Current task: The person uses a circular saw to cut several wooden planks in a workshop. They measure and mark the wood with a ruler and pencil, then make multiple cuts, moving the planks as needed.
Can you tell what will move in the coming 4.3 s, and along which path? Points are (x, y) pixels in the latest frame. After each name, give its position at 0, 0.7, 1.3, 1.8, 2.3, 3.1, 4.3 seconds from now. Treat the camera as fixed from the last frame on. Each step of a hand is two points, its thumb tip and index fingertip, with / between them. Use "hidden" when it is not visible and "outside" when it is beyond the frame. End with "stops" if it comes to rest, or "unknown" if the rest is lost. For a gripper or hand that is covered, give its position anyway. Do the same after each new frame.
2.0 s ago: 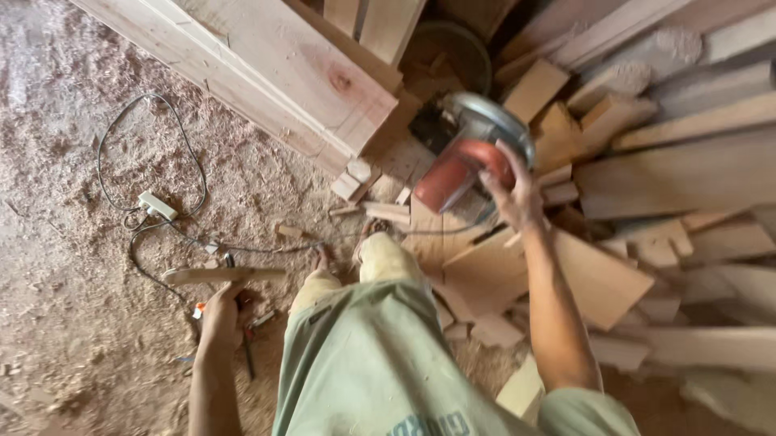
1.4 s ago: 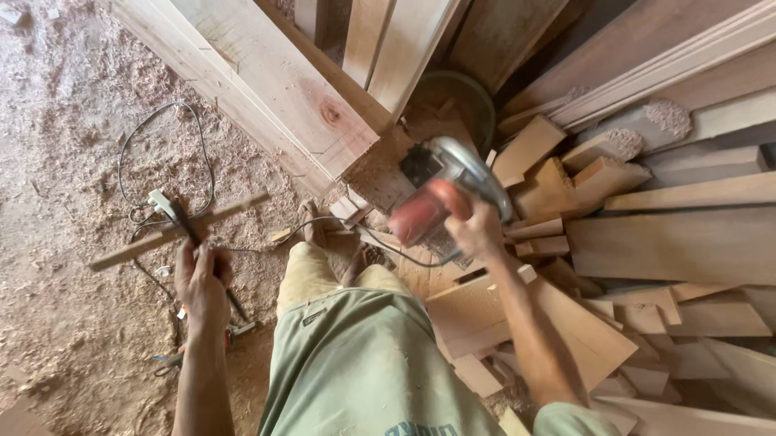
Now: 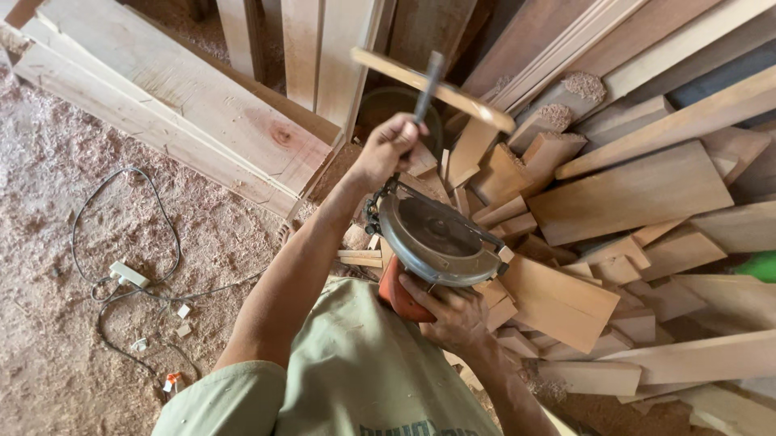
red circular saw: (430, 248) (445, 244) (453, 241) (457, 249) (466, 246) (401, 228) (378, 219)
wooden saw edge guide with metal rod: (430, 88) (431, 127) (438, 153) (463, 162) (482, 166) (375, 133) (323, 138)
wooden plank with a reddish knot: (188, 87) (188, 87) (188, 87) (237, 96) (235, 105) (247, 130) (247, 130)
left hand: (409, 122)/(419, 132) (430, 152)/(417, 146) (371, 179)/(375, 192) (359, 176)/(374, 134) (354, 174)/(373, 136) (338, 218)/(341, 219) (336, 204)/(326, 219)
right hand: (430, 314)/(404, 277) (447, 295)/(421, 270) (445, 288)/(432, 264) (446, 281)/(445, 255) (460, 280)/(461, 252) (425, 264)/(424, 229) (402, 255)/(404, 220)

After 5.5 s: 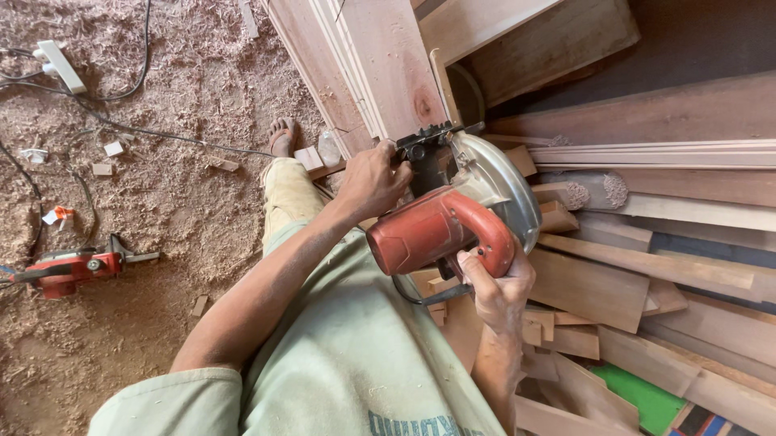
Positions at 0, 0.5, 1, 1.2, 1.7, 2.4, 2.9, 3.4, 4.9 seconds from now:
red circular saw: (452, 214) (451, 214) (453, 214) (452, 213) (451, 217) (453, 214) (450, 215) (478, 229) (498, 255)
wooden saw edge guide with metal rod: (447, 97) (445, 94) (445, 91) (447, 92) (448, 94) (450, 92) (451, 94) (493, 113) (531, 149)
left hand: (406, 163)/(392, 160) (403, 167)/(388, 163) (406, 163)/(391, 161) (408, 166)/(393, 162) (397, 163)/(391, 167) (395, 160)/(394, 164) (392, 160)/(391, 168) (430, 171)/(420, 164) (458, 178)/(427, 180)
right hand: (465, 255)/(477, 235) (464, 257)/(477, 234) (465, 254)/(478, 234) (465, 254)/(478, 231) (462, 256)/(477, 226) (464, 256)/(477, 227) (460, 256)/(472, 223) (481, 273)/(500, 240) (490, 296)/(507, 259)

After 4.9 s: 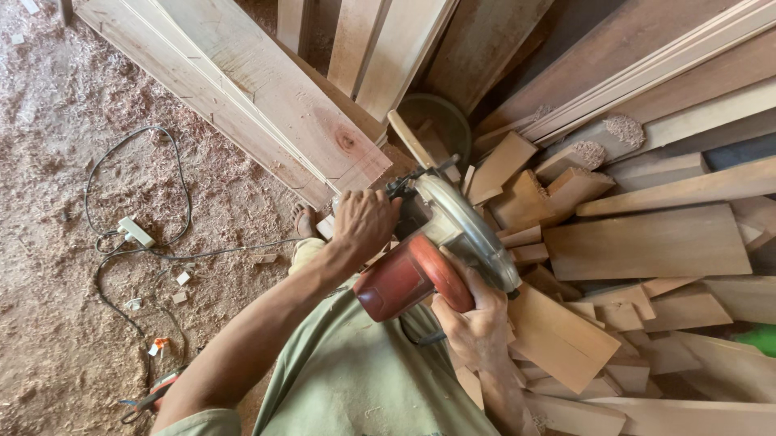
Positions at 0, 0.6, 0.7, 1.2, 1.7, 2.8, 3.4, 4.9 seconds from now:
red circular saw: (434, 252) (402, 240) (401, 238) (394, 225) (393, 225) (386, 213) (372, 213) (469, 287)
wooden saw edge guide with metal rod: (418, 150) (354, 139) (353, 139) (342, 135) (341, 133) (347, 100) (334, 117) (465, 213)
left hand: (400, 197)/(380, 209) (365, 197)/(333, 178) (363, 194)/(333, 181) (365, 182)/(344, 161) (363, 182)/(319, 155) (368, 169)/(324, 150) (342, 165)/(317, 156) (419, 254)/(407, 250)
right hand: (441, 293)/(444, 252) (416, 265)/(419, 242) (416, 263)/(416, 243) (408, 250)/(407, 227) (409, 248)/(409, 235) (405, 250)/(412, 228) (385, 236)/(386, 201) (437, 325)/(444, 289)

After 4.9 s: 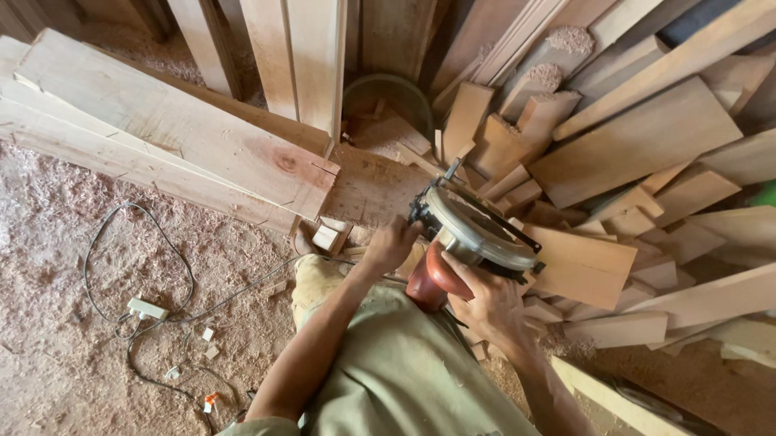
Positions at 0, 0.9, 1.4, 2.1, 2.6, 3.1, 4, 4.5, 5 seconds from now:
red circular saw: (467, 242) (459, 196) (459, 198) (455, 204) (427, 202) (403, 203) (378, 198) (383, 192) (355, 201)
wooden saw edge guide with metal rod: (439, 174) (439, 152) (436, 149) (418, 143) (365, 118) (317, 136) (292, 130) (304, 98) (283, 139)
wooden plank with a reddish knot: (184, 124) (192, 151) (210, 137) (207, 117) (165, 114) (144, 170) stops
left hand: (416, 226)/(405, 225) (161, 290)/(147, 279) (246, 178)/(207, 105) (203, 133)/(238, 94) (322, 173)/(280, 155) (357, 178)/(290, 162) (327, 170)/(317, 183) (338, 167)/(291, 158) (303, 169)/(272, 158)
right hand: (451, 287)/(444, 253) (445, 220)/(436, 190) (441, 224)/(433, 194) (438, 227)/(438, 195) (456, 228)/(454, 196) (428, 217)/(419, 198) (403, 211)/(397, 198) (418, 220)/(418, 203) (374, 212)/(361, 180)

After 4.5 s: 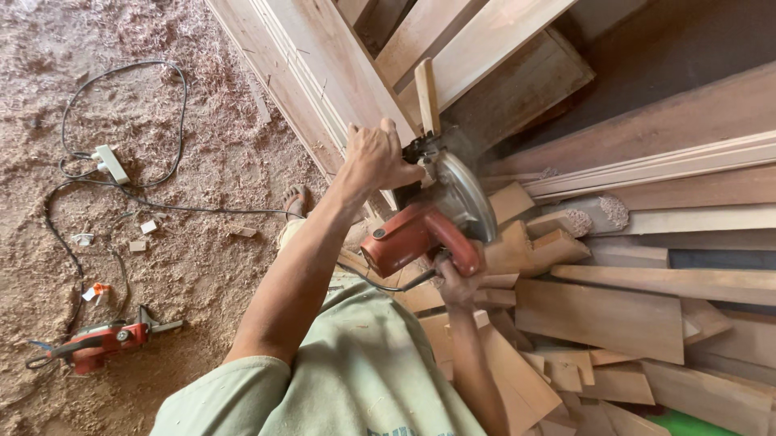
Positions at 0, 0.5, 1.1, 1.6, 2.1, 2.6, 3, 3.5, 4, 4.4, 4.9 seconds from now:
red circular saw: (430, 216) (428, 204) (485, 253) (480, 249) (495, 241) (483, 228) (477, 222) (485, 227) (479, 237) (467, 235) (435, 208)
wooden saw edge guide with metal rod: (428, 103) (415, 118) (480, 186) (468, 194) hidden hidden hidden hidden hidden (457, 175) (414, 122)
wooden plank with a reddish knot: (333, 67) (333, 67) (356, 41) (322, 44) outside outside (383, 35) stops
plain pale wooden plank: (299, 75) (299, 75) (299, 75) (299, 75) (299, 75) (299, 75) (299, 75) (299, 75) (306, 57) (332, 49) (312, 33)
left hand: (417, 171)/(383, 138) (384, 153)/(367, 127) (400, 178)/(376, 127) (343, 218)/(383, 190) (230, 104)/(259, 79) outside (387, 13)/(396, 14) (297, 38)/outside (342, 86)/(272, 52) (357, 112)/(325, 70) (401, 174)/(350, 124)
right hand: (443, 257)/(452, 243) (436, 223)/(443, 192) (479, 273)/(487, 241) (471, 254)/(475, 227) (465, 236)/(465, 223) (452, 226)/(449, 210) (443, 220)/(441, 202) (452, 217)/(457, 202) (457, 236)/(462, 216) (460, 247)/(467, 222) (441, 236)/(448, 207)

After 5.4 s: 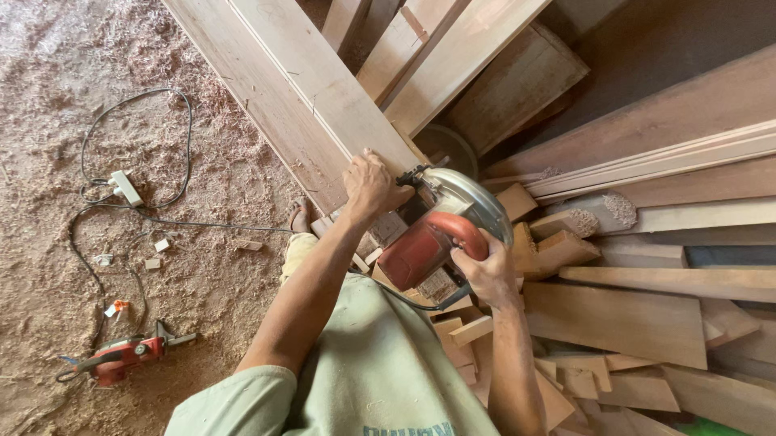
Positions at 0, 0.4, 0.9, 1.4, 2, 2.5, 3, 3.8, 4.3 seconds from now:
red circular saw: (443, 228) (432, 225) (425, 218) (425, 219) (427, 212) (486, 257) (495, 243) (491, 242) (486, 247)
wooden saw edge guide with metal rod: (411, 147) (399, 140) (393, 131) (411, 116) (399, 132) (472, 194) (478, 192) (480, 190) (472, 187)
plain pale wooden plank: (318, 79) (318, 79) (318, 79) (318, 79) (318, 79) (320, 76) (270, 84) (297, 113) (323, 76)
left hand: (413, 189)/(362, 150) (401, 185)/(381, 181) (394, 175)/(385, 173) (403, 179)/(379, 186) (392, 176)/(374, 169) (419, 148)/(409, 143) (285, 190)/(215, 152) (327, 157)/(340, 87) (336, 105)/(363, 79)
right hand: (455, 250)/(456, 239) (447, 244)/(444, 226) (439, 238)/(442, 233) (437, 253)/(446, 240) (440, 234)/(443, 208) (486, 270)/(494, 239) (484, 263)/(485, 231) (479, 255)/(481, 227) (475, 260)/(484, 236)

